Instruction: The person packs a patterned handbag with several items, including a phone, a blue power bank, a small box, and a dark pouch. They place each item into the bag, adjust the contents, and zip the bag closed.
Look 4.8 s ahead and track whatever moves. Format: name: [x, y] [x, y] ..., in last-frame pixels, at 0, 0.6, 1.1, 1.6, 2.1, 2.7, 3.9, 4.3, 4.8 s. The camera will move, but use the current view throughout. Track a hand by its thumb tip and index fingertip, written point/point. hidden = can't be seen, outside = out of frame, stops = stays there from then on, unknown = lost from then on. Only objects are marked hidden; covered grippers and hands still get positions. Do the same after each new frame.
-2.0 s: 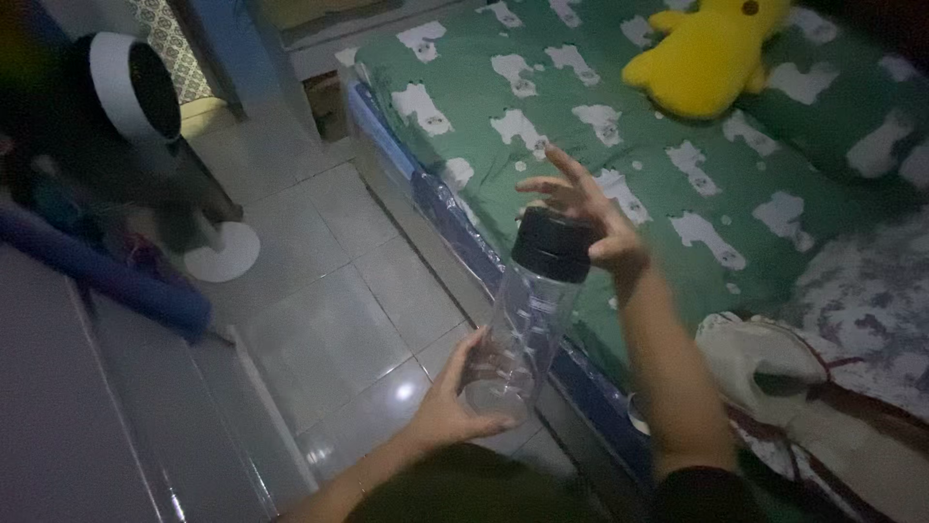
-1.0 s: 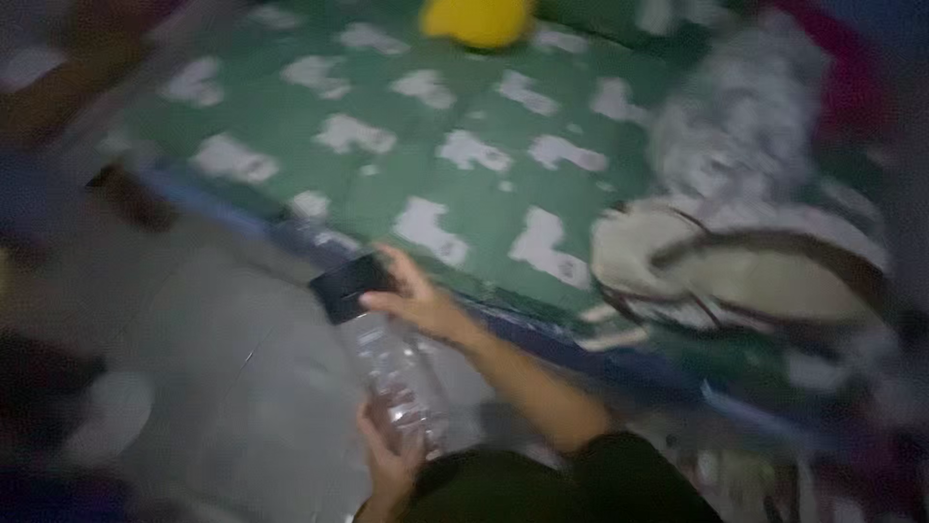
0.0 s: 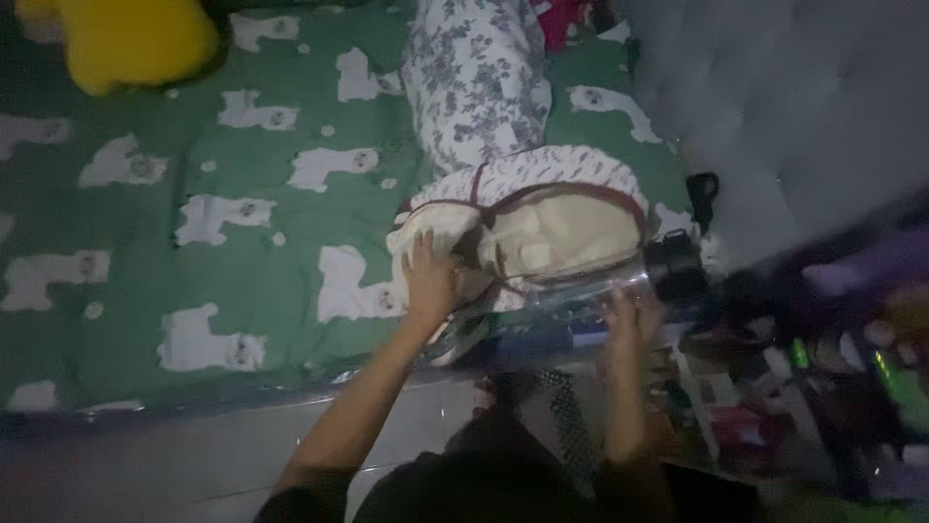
clear water bottle with black lid: [617, 288] [547, 202] [540, 159] [534, 166] [552, 213] [545, 189] [484, 221] [524, 198] [516, 151]
white patterned bag with maroon trim: [520, 240] [514, 228] [517, 239] [522, 242] [515, 236] [513, 228] [513, 207] [495, 232] [498, 258]
left hand: [459, 272]/[445, 242] [461, 242]/[461, 219] [465, 188]/[459, 195] [459, 200]/[458, 203] [454, 182]/[449, 186] [467, 243]/[462, 232] [452, 262]/[457, 222] [434, 243]/[427, 248] [455, 208]/[449, 213]
right hand: [617, 291]/[631, 283] [545, 241]/[605, 206] [539, 196]/[608, 188] [528, 204]/[559, 200] [546, 261]/[553, 250] [549, 239]/[557, 220] [480, 253]/[488, 227] [555, 256]/[547, 210] [562, 208]/[563, 161]

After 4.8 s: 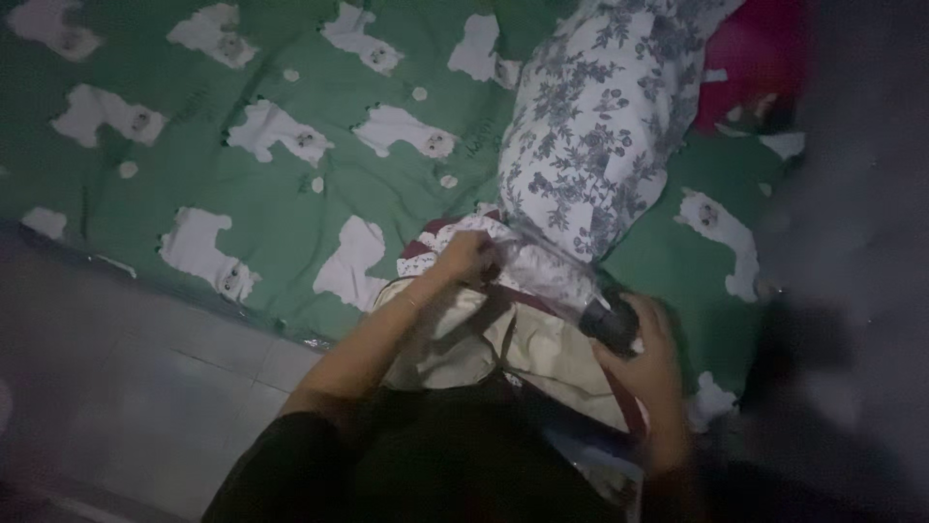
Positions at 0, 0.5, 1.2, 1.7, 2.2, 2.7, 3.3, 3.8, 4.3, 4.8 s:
clear water bottle with black lid: [562, 286] [547, 289] [542, 277] [514, 270] [483, 208] [514, 176] stops
white patterned bag with maroon trim: [508, 327] [509, 326] [508, 320] [522, 314] [496, 302] [509, 296] [479, 303] [476, 284] [507, 262] [523, 271]
left hand: [496, 249]/[488, 248] [500, 256]/[498, 237] [485, 284]/[470, 267] [492, 297]/[490, 292] [443, 238]/[438, 222] [490, 382]/[489, 367] [479, 330]/[484, 325] [436, 322]/[439, 306] [470, 248]/[466, 178] [526, 251]/[519, 215]
right hand: [591, 339]/[622, 291] [565, 349]/[578, 291] [560, 306]/[586, 279] [516, 303]/[525, 252] [481, 232]/[499, 163] [610, 323]/[597, 281] [596, 265]/[602, 250] [563, 216]/[563, 176] [600, 249]/[647, 222] [611, 312]/[623, 303]

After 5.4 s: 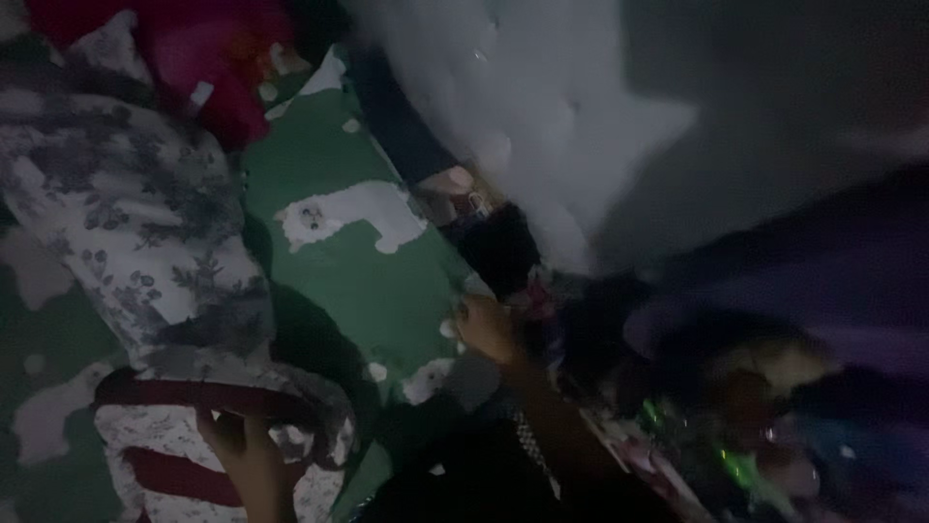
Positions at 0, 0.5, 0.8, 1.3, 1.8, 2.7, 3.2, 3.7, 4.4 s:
white patterned bag with maroon trim: [221, 443] [227, 445] [227, 456] [238, 453] [233, 459] outside stops
blue power bank with white cable loop: hidden hidden hidden hidden [484, 209] outside outside outside outside
left hand: [252, 396]/[198, 397] [259, 428]/[207, 429] [256, 446]/[216, 439] [279, 491]/[243, 480] [284, 489]/[243, 483] outside outside outside outside
right hand: [453, 307]/[463, 309] [456, 197]/[461, 194] [456, 199]/[460, 197] [445, 208]/[447, 204] [461, 216]/[461, 211] outside outside outside outside

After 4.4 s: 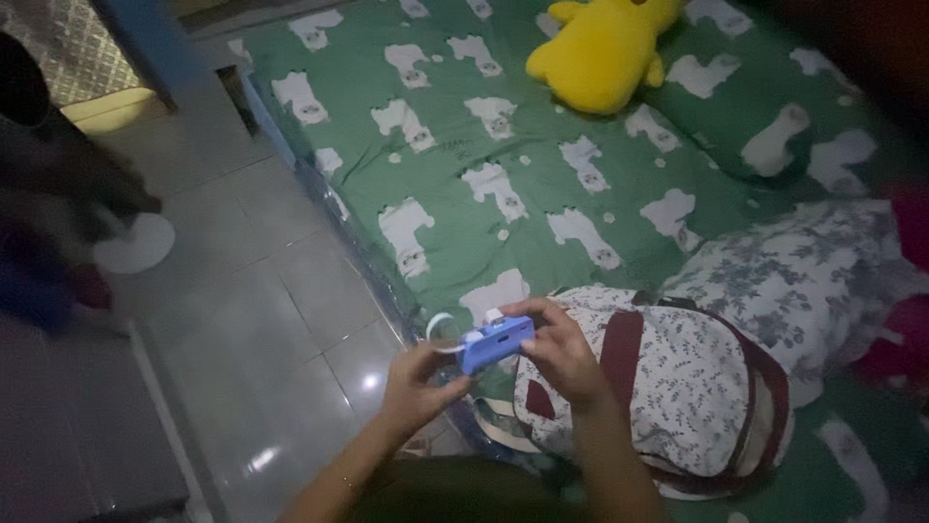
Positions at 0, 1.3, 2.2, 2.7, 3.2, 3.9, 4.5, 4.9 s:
blue power bank with white cable loop: [498, 344] [466, 355] [454, 343] [455, 339] [426, 347] [464, 385] [456, 360] [450, 361]
left hand: [474, 380]/[467, 351] [441, 329]/[469, 325] [429, 315]/[465, 315] [432, 306]/[470, 311] [406, 322]/[435, 320] [450, 381]/[452, 359] [435, 347]/[448, 326] [429, 345]/[445, 323]
right hand: [525, 345]/[511, 313] [481, 319]/[477, 314] [480, 307]/[473, 301] [483, 320]/[476, 310] [478, 291]/[469, 277] [486, 322]/[472, 324] [477, 321]/[475, 291] [473, 320]/[473, 279]

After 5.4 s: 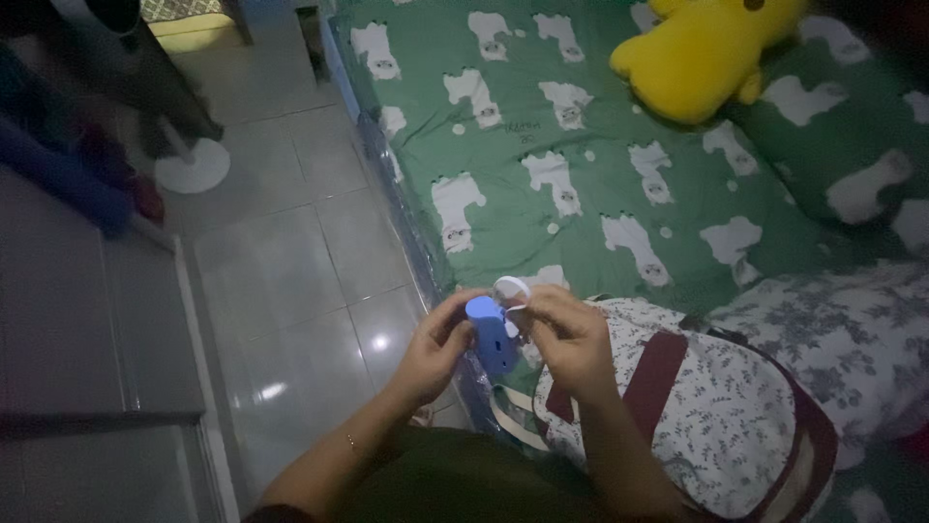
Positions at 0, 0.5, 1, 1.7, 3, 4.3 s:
blue power bank with white cable loop: [491, 333] [491, 317] [512, 315] [512, 330] [511, 345] [506, 345]
left hand: [474, 325]/[488, 300] [479, 315]/[496, 286] [501, 319]/[520, 288] [499, 326]/[515, 292] [520, 340]/[511, 278] [496, 363]/[485, 302]
right hand: [521, 319]/[513, 305] [518, 339]/[517, 316] [530, 349]/[536, 330] [543, 356]/[539, 337] [533, 329]/[524, 304] [532, 323]/[518, 314]

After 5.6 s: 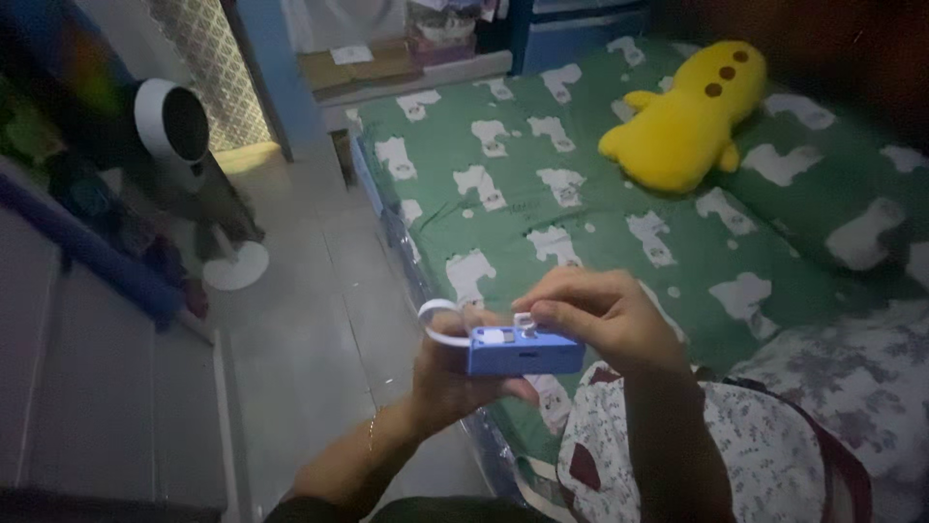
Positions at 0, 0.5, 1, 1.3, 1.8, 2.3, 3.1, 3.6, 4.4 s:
blue power bank with white cable loop: [524, 350] [521, 338] [526, 343] [526, 350] [523, 355] [534, 325] [534, 342] [505, 347] [550, 333]
left hand: [521, 403]/[489, 332] [501, 371]/[485, 301] [523, 359]/[499, 308] [523, 362]/[498, 316] [526, 364]/[500, 323] [516, 362]/[503, 318] [506, 342]/[520, 310] [482, 357]/[536, 346] [487, 412]/[496, 415]
right hand: [539, 318]/[526, 313] [548, 312]/[533, 298] [557, 313]/[543, 301] [555, 329]/[549, 315] [552, 330]/[541, 318] [552, 347]/[565, 290] [527, 373]/[545, 388] [519, 360]/[534, 366] [551, 361]/[558, 324]

